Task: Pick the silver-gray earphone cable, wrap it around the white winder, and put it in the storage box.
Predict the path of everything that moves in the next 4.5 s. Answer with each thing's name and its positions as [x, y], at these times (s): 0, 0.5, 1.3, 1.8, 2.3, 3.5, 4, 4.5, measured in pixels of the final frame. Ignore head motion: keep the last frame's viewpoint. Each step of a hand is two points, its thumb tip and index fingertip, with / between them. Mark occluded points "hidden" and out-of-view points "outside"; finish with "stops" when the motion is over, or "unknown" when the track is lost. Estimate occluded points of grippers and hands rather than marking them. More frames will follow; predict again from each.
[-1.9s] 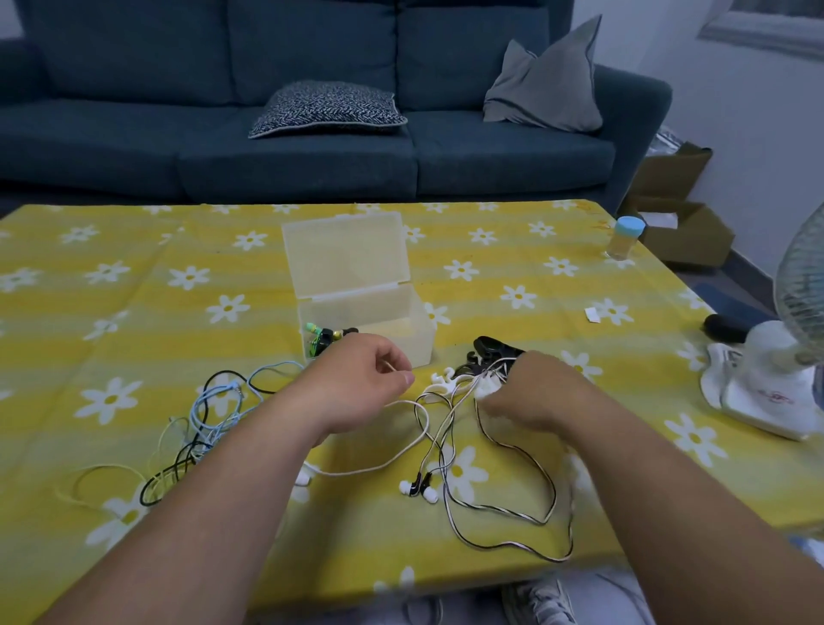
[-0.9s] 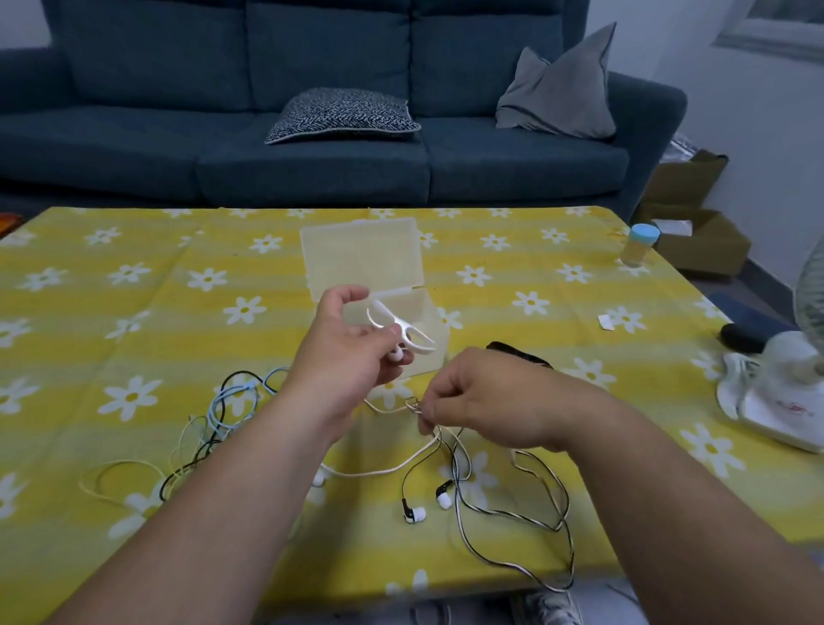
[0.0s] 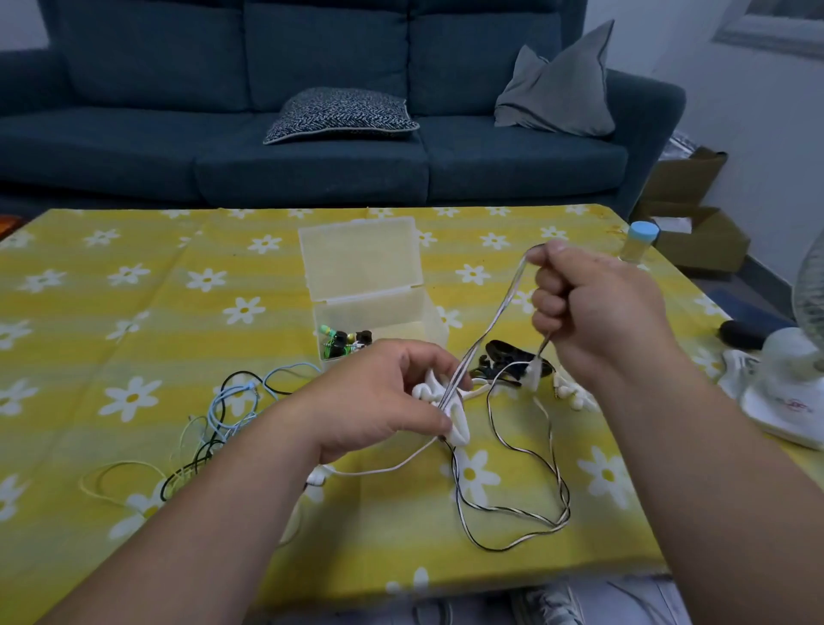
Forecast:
silver-gray striped earphone cable: [502, 432] [517, 416] [495, 460] [495, 451] [493, 446] [475, 455] [490, 446] [466, 449]
white cable winder: [444, 406] [424, 421] [412, 401] [425, 388] [428, 393] [383, 328] [425, 378] [392, 324]
left hand: [450, 430]/[473, 392] [424, 438]/[463, 410] [410, 421]/[447, 360] [422, 411]/[441, 390] [432, 407]/[439, 371] [388, 343]/[382, 317] [421, 402]/[431, 367] [397, 339]/[388, 305]
right hand: [549, 245]/[530, 262] [613, 249]/[592, 259] [434, 382]/[446, 403] [449, 346]/[455, 351] [457, 325]/[451, 325] [404, 363]/[400, 404] [448, 315]/[458, 344] [404, 361]/[399, 398]

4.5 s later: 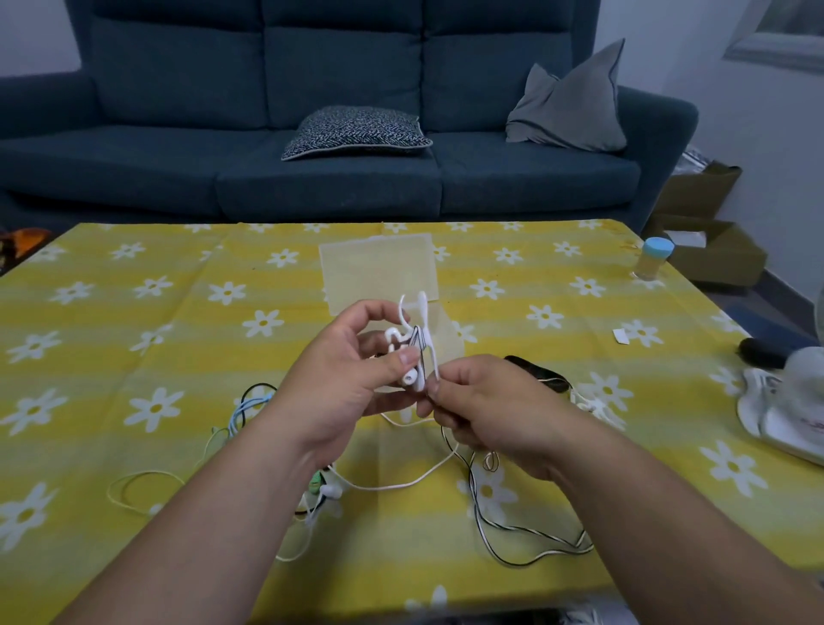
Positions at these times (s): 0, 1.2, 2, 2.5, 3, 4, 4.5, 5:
silver-gray striped earphone cable: [487, 466] [493, 478] [501, 460] [480, 471] [488, 458] [476, 468] [479, 446] [492, 421]
white cable winder: [415, 341] [400, 333] [441, 407] [408, 337] [422, 367] [403, 339] [418, 370] [463, 414]
left hand: [419, 356]/[411, 323] [412, 348]/[397, 321] [438, 425]/[447, 392] [414, 349]/[404, 323] [424, 387]/[423, 361] [407, 350]/[397, 325] [412, 387]/[417, 356] [467, 430]/[473, 391]
right hand: [424, 378]/[421, 414] [426, 399]/[416, 437] [455, 347]/[469, 370] [433, 374]/[421, 412] [437, 373]/[444, 394] [429, 401]/[417, 433] [445, 369]/[446, 400] [479, 323]/[488, 338]

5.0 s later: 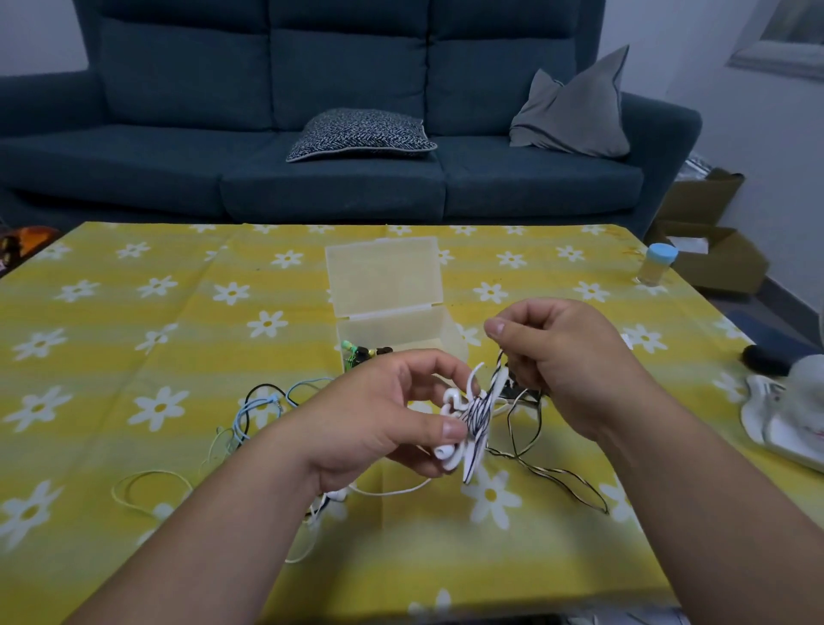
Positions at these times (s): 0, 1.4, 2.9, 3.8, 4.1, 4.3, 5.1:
silver-gray striped earphone cable: [498, 425] [491, 408] [480, 408] [444, 384] [461, 401] [464, 415] [417, 365]
white cable winder: [470, 417] [461, 403] [459, 401] [433, 380] [451, 403] [455, 419] [408, 358]
left hand: [474, 434]/[480, 395] [457, 413]/[460, 379] [463, 414]/[465, 385] [435, 391]/[433, 364] [453, 412]/[451, 383] [457, 426]/[457, 396] [412, 369]/[405, 344]
right hand: [486, 327]/[495, 342] [487, 324]/[493, 351] [475, 334]/[478, 363] [452, 359]/[451, 389] [467, 338]/[490, 367] [463, 343]/[490, 368] [425, 392]/[420, 429]

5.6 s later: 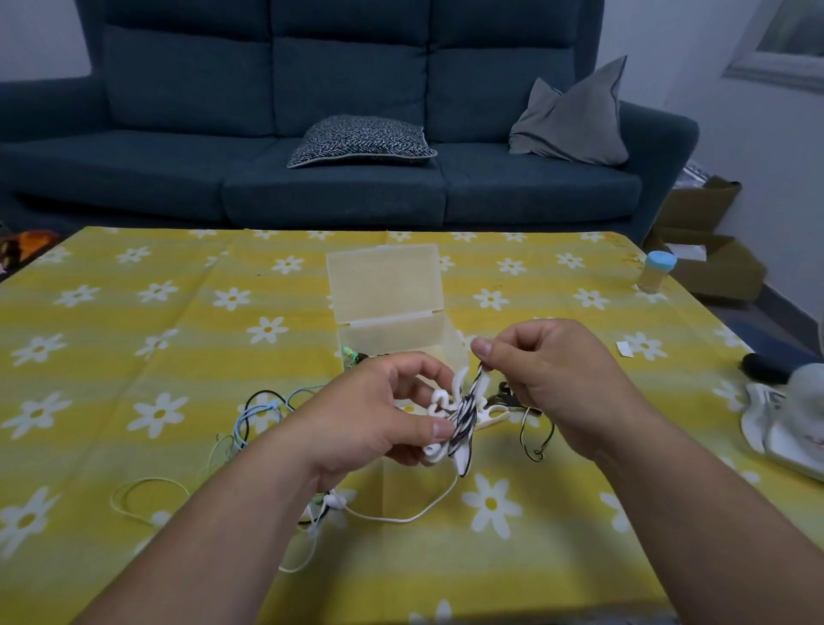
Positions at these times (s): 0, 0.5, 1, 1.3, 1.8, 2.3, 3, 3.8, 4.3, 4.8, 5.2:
silver-gray striped earphone cable: [466, 416] [414, 343] [447, 392] [480, 405] [422, 357] [472, 419] [427, 362] [464, 414] [441, 398] [434, 348] [433, 373]
white cable winder: [457, 416] [406, 341] [438, 392] [474, 407] [413, 349] [466, 419] [418, 357] [461, 408] [446, 390] [432, 356] [430, 365]
left hand: [457, 428]/[460, 394] [411, 347]/[398, 323] [434, 408]/[435, 375] [477, 426]/[481, 382] [417, 360]/[405, 334] [461, 434]/[465, 399] [423, 368]/[411, 341] [450, 427]/[465, 392] [424, 398]/[455, 368] [437, 360]/[433, 322] [426, 380]/[425, 330]
right hand: [471, 343]/[490, 375] [427, 394]/[415, 433] [482, 335]/[484, 357] [487, 335]/[496, 363] [437, 398]/[437, 434] [476, 342]/[489, 371] [439, 418]/[436, 445] [475, 358]/[479, 376] [450, 372]/[462, 380] [431, 363]/[439, 372] [446, 383]/[445, 395]

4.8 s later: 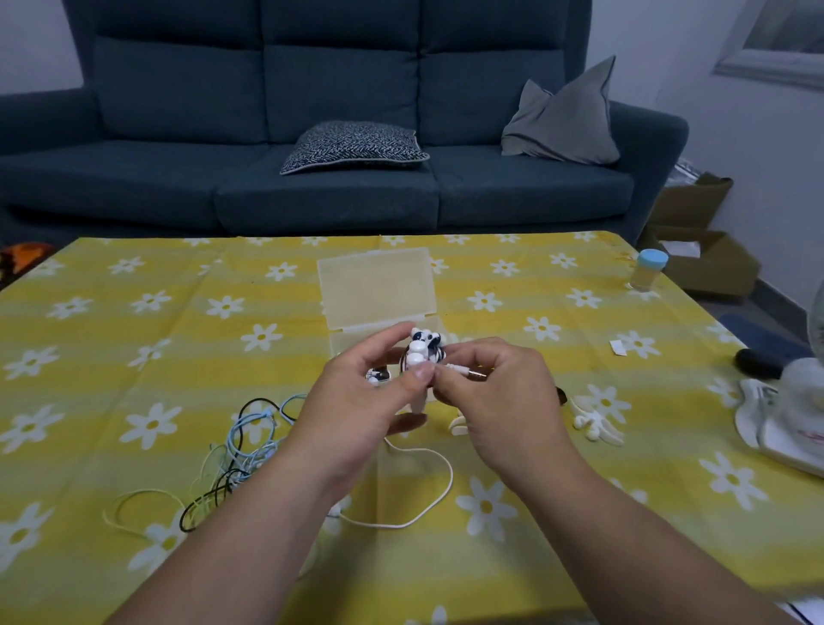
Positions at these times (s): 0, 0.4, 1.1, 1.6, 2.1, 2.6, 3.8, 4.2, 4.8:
silver-gray striped earphone cable: [424, 353] [423, 377] [436, 396] [444, 400] [449, 403] [435, 371] [423, 378] [399, 394] [398, 316]
white cable winder: [421, 361] [420, 370] [425, 386] [426, 390] [437, 399] [427, 376] [416, 387] [393, 408] [404, 317]
left hand: [426, 365]/[422, 327] [416, 384]/[414, 335] [428, 387]/[441, 374] [439, 389]/[426, 345] [441, 378]/[443, 365] [420, 366]/[419, 369] [404, 383]/[404, 385] [383, 398]/[371, 386] [365, 351]/[369, 321]
right hand: [420, 367]/[429, 376] [436, 387]/[435, 400] [439, 373]/[438, 373] [427, 364]/[431, 346] [430, 366]/[430, 339] [433, 352]/[427, 328] [426, 385]/[419, 332] [391, 402]/[397, 361] [394, 325]/[389, 328]

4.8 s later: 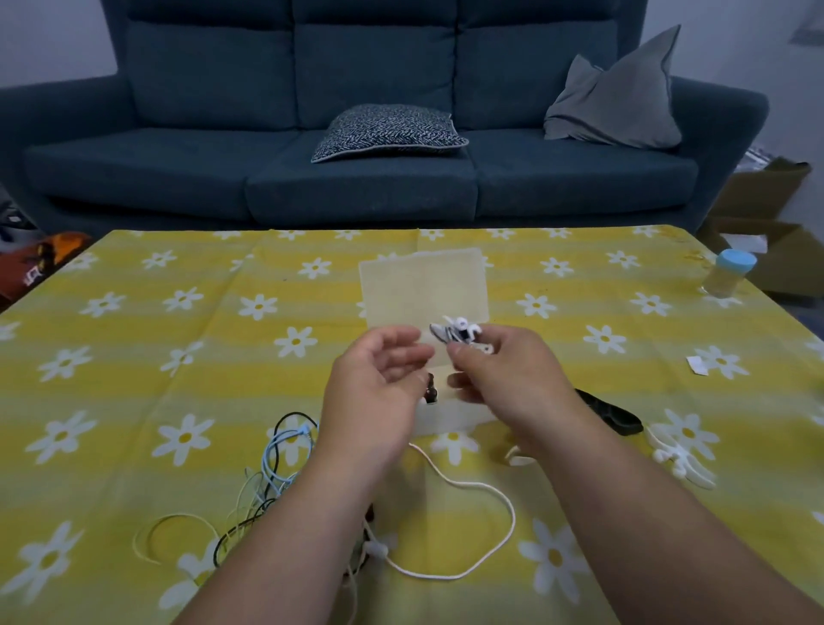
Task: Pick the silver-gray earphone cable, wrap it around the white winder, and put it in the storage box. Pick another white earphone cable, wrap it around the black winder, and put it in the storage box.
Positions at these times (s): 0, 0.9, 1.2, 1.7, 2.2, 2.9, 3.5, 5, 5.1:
silver-gray striped earphone cable: [455, 332] [436, 385] stops
white cable winder: [462, 335] [435, 391] stops
white earphone cable: [483, 548] [483, 548] [429, 568] [397, 367] [533, 324] [510, 547] [492, 557] [475, 589] [475, 589]
tangled bunch of colored earphones: [273, 483] [273, 483] [273, 483] [296, 556] [273, 510] [299, 551] [280, 519] [310, 471] [306, 479]
left hand: [418, 374]/[424, 341] [296, 379]/[307, 367] [324, 452]/[348, 435] [334, 487]/[319, 490] [216, 468]/[234, 464] [347, 462]/[372, 450] [362, 489]/[381, 471] [319, 435]/[319, 432] [329, 444]/[321, 434]
right hand: [450, 344]/[444, 346] [433, 352]/[426, 358] [367, 554]/[400, 540] [426, 331]/[418, 344] [699, 198]/[722, 206] [507, 463]/[532, 484] [406, 481]/[401, 474] [413, 439]/[408, 409] [412, 433]/[407, 395]

